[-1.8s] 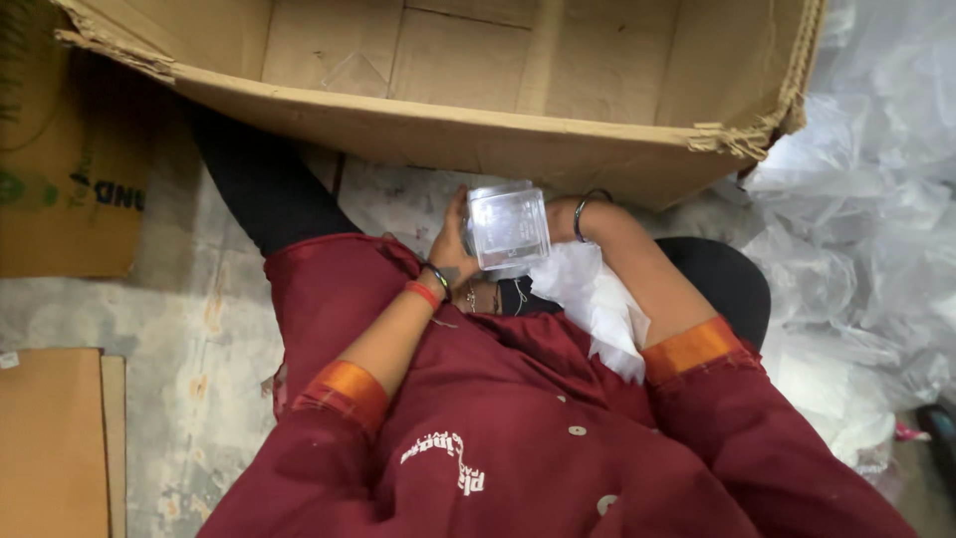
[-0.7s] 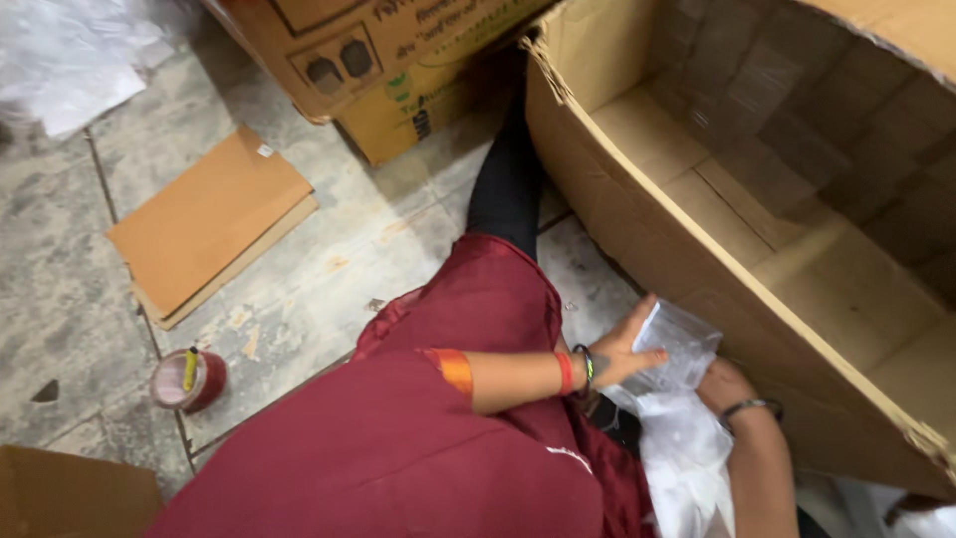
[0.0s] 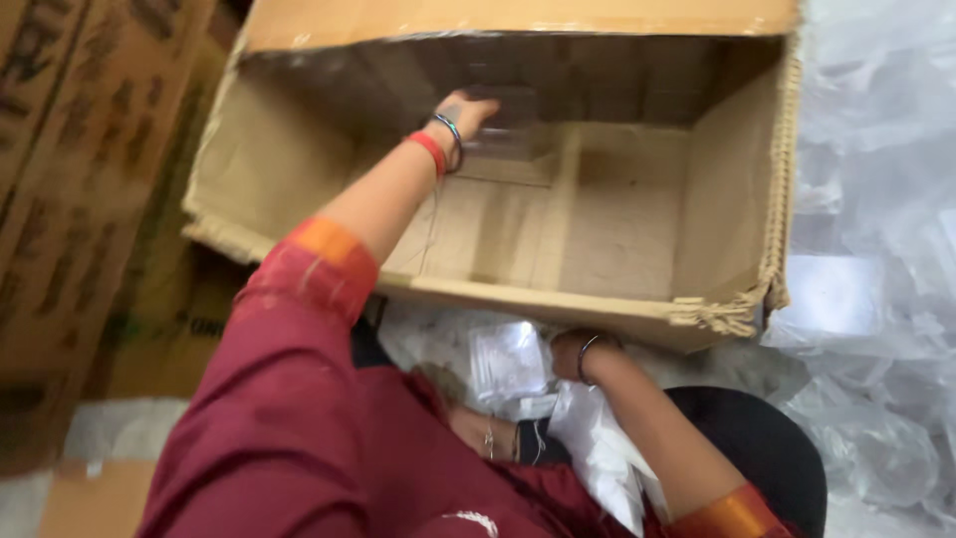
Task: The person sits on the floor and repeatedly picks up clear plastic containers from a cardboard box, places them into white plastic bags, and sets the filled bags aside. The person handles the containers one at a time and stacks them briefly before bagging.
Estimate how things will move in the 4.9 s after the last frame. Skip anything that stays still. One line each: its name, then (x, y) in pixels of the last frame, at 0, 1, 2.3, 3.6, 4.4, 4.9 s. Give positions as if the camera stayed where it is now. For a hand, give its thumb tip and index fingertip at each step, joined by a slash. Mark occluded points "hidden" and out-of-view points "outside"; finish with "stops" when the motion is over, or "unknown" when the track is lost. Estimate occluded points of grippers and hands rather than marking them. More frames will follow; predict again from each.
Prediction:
bunch of white plastic bags: (600, 448) (575, 465) (591, 472) (615, 448) (595, 454) (578, 423)
short stack of clear plastic containers: hidden hidden hidden (469, 104) (421, 89) (427, 93)
left hand: (501, 106)/(487, 100) (539, 148)/(527, 152) (603, 199)/(585, 118) (402, 245)/(368, 202) (417, 74)/(369, 72) (455, 104)/(392, 85)
right hand: (563, 363)/(562, 354) (539, 377)/(535, 365) (527, 359)/(529, 336) (566, 362)/(568, 352) (560, 387)/(552, 373) (554, 384)/(556, 367)

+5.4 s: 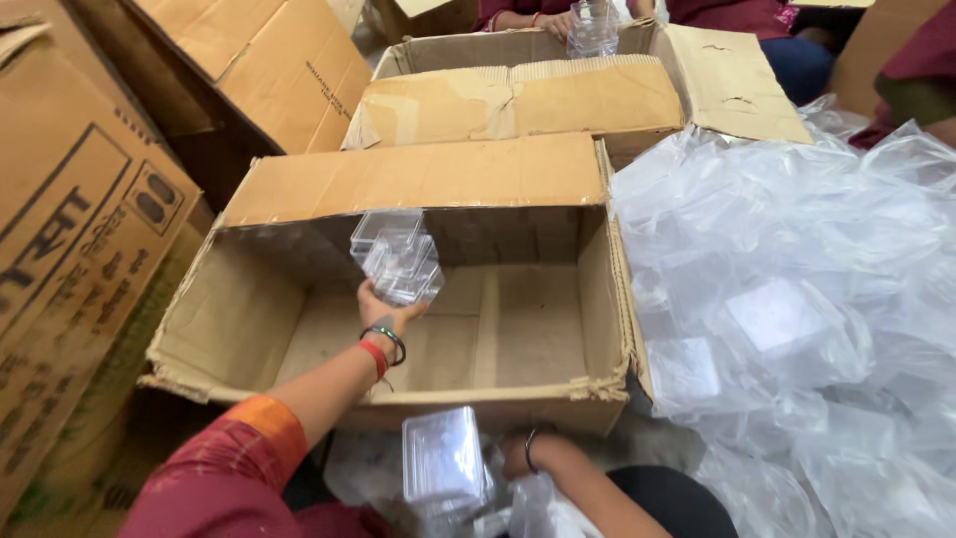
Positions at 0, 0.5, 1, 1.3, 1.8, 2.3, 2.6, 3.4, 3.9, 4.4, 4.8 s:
bunch of white plastic bags: (545, 511) outside outside outside outside outside outside outside outside outside outside
short stack of clear plastic containers: (397, 257) (366, 247) (368, 386) (362, 424) (423, 406) (402, 463) stops
clear square plastic container: (388, 235) (346, 220) (343, 378) (339, 428) (418, 396) (403, 420) (403, 420) outside outside outside outside
left hand: (428, 297)/(370, 271) (403, 314)/(346, 260) (391, 479)/(378, 368) (391, 503)/(381, 392) (419, 476)/(416, 370) (402, 503)/(361, 388) outside/(311, 431) outside outside outside outside
right hand: (507, 479)/(511, 470) (513, 480)/(520, 466) (526, 500)/(533, 483) outside/(555, 527) (551, 534)/(555, 525) (550, 532)/(553, 521) (557, 467)/(560, 423) outside/(521, 495) outside outside outside

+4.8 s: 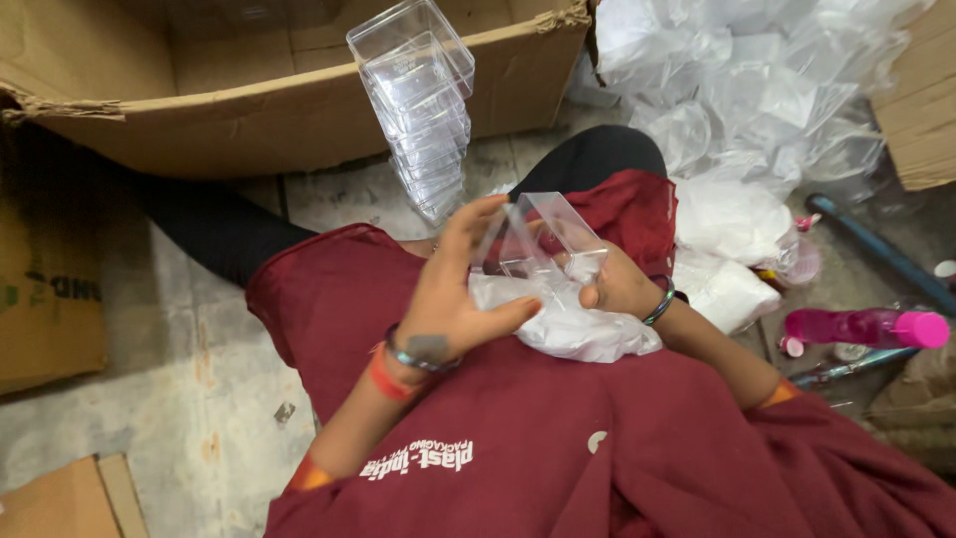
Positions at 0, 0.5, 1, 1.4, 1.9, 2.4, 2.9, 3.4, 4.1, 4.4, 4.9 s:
bunch of white plastic bags: (575, 321) (568, 321) (543, 321) (558, 320) (564, 313) (539, 299) (548, 311) (539, 298) (521, 225) (550, 288) (550, 283)
clear square plastic container: (541, 239) (542, 247) (523, 235) (523, 250) (515, 248) (495, 233) (511, 236) (506, 217) (398, 6) stops
left hand: (526, 310)/(490, 207) (546, 295)/(510, 209) (532, 286)/(495, 215) (541, 291)/(517, 221) (520, 282)/(489, 214) (492, 250)/(459, 213) (475, 264)/(456, 221) (486, 267)/(429, 197) (348, 103)/(315, 54) (507, 239)/(491, 222) (500, 233)/(490, 230)
right hand: (594, 305)/(536, 227) (556, 312)/(526, 242) (520, 310)/(512, 235) (534, 320)/(521, 263) (543, 296)/(524, 251) (509, 306)/(517, 227) (537, 267)/(533, 232) (542, 250)/(540, 189) (482, 103)/(495, 43) (545, 195)/(527, 158) (552, 201)/(528, 191)

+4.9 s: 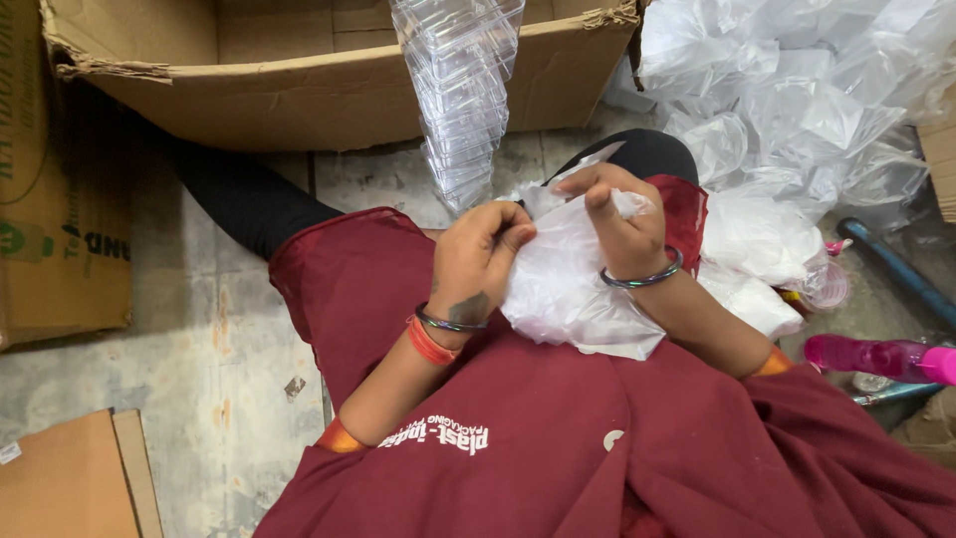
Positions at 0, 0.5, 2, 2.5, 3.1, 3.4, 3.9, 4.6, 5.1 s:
bunch of white plastic bags: (575, 281) (568, 283) (624, 280) (636, 283) (579, 249) (579, 224) (607, 246) (537, 73) (561, 165)
thin translucent plastic bag: hidden hidden (582, 241) (559, 247) (540, 254) (493, 227) (521, 197) outside outside
left hand: (530, 227)/(520, 223) (511, 215)/(504, 218) (594, 303)/(600, 250) (538, 257)/(530, 177) (516, 253)/(515, 247) (443, 198)/(475, 187) (463, 186)/(459, 158) outside (392, 23)/outside
right hand: (586, 198)/(560, 187) (571, 211)/(571, 211) (656, 182)/(642, 182) (603, 275)/(577, 260) (584, 212)/(576, 215) (621, 191)/(613, 179) (559, 161)/(564, 121) outside outside

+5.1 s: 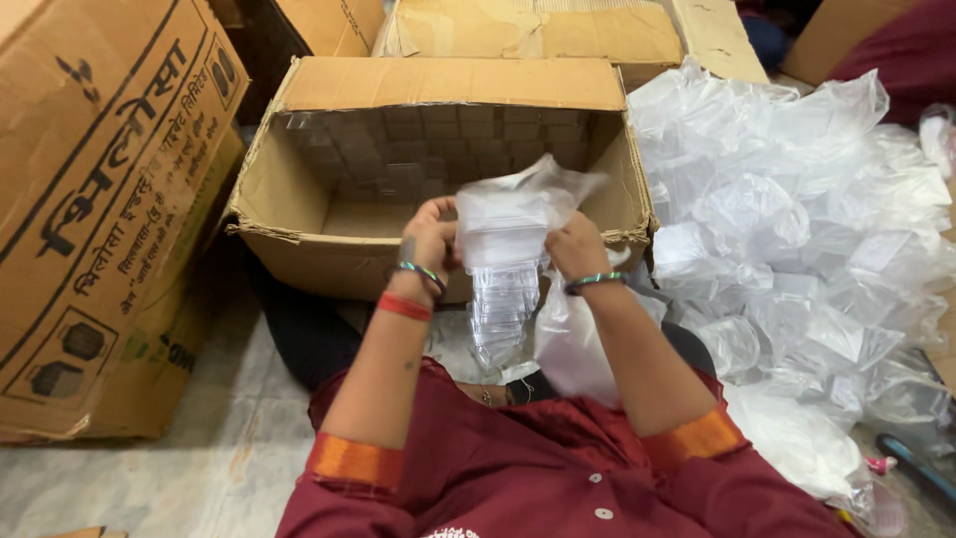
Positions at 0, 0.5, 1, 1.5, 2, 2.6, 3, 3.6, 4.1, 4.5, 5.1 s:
bunch of white plastic bags: (586, 341) (625, 478) (678, 438) (600, 423) (576, 427) (583, 435) (593, 421) (579, 348) (587, 409) (635, 474) (696, 377)
clear square plastic container: (503, 229) (549, 461) (663, 314) hidden hidden hidden hidden hidden hidden hidden hidden
clear square plastic container: hidden (511, 233) (511, 233) (511, 233) (511, 233) (511, 233) (511, 233) (511, 233) (508, 325) (592, 412) hidden
thin translucent plastic bag: (515, 214) (546, 443) (666, 312) hidden hidden hidden hidden hidden hidden hidden hidden
thin translucent plastic bag: hidden hidden hidden hidden hidden (563, 406) (531, 358) (509, 268) (500, 331) (574, 405) hidden
left hand: (464, 224)/(462, 198) (491, 354)/(498, 355) (544, 382)/(520, 343) (576, 406)/(563, 354) (547, 383)/(543, 385) (563, 381)/(554, 384) (464, 300)/(473, 308) (464, 226)/(464, 201) (465, 256)/(472, 252) (522, 351)/(513, 335) (552, 385)/(528, 339)
right hand: (548, 218)/(541, 212) (574, 405)/(541, 377) (700, 330)/(704, 317) (626, 364)/(615, 332) (612, 386)/(598, 396) (590, 388)/(584, 385) (580, 351)/(586, 349) (557, 234)/(557, 224) (560, 313)/(548, 311) (619, 393)/(596, 385) (722, 281)/(706, 276)

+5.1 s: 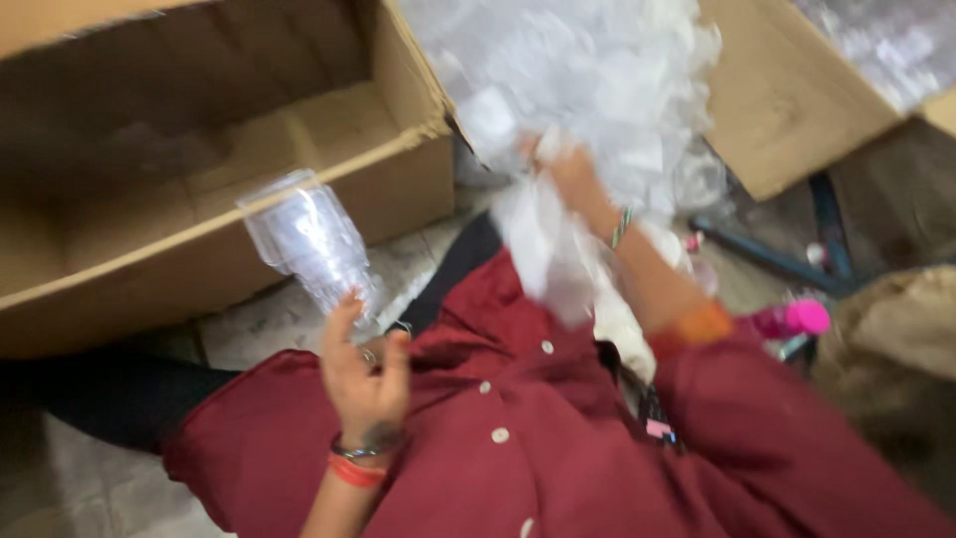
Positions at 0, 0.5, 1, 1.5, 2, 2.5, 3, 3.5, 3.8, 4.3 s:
bunch of white plastic bags: (545, 247) (497, 341) (466, 344) (469, 368) (476, 363) (412, 236) (438, 290) (499, 375) (538, 296) (523, 299)
clear square plastic container: (291, 212) (291, 212) (291, 212) (291, 212) (291, 212) (291, 212) (323, 211) (397, 372) (504, 190) hidden
thin translucent plastic bag: hidden hidden hidden (405, 334) (382, 342) (319, 197) (348, 186) (389, 352) (506, 189) hidden
left hand: (408, 333)/(362, 300) (459, 345)/(440, 318) (419, 310)/(414, 308) (365, 301)/(372, 304) (299, 304)/(335, 324) (253, 202)/(244, 191) (286, 209)/(267, 195) (301, 297)/(303, 292) (373, 334)/(340, 316) (412, 347)/(378, 312)
right hand: (536, 145)/(521, 144) (433, 322)/(423, 292) (445, 286)/(439, 284) (431, 302)/(403, 291) (458, 310)/(438, 310) (327, 161)/(331, 148) (373, 182)/(365, 168) (429, 312)/(427, 326) (544, 185)/(523, 192) (494, 234)/(478, 229)

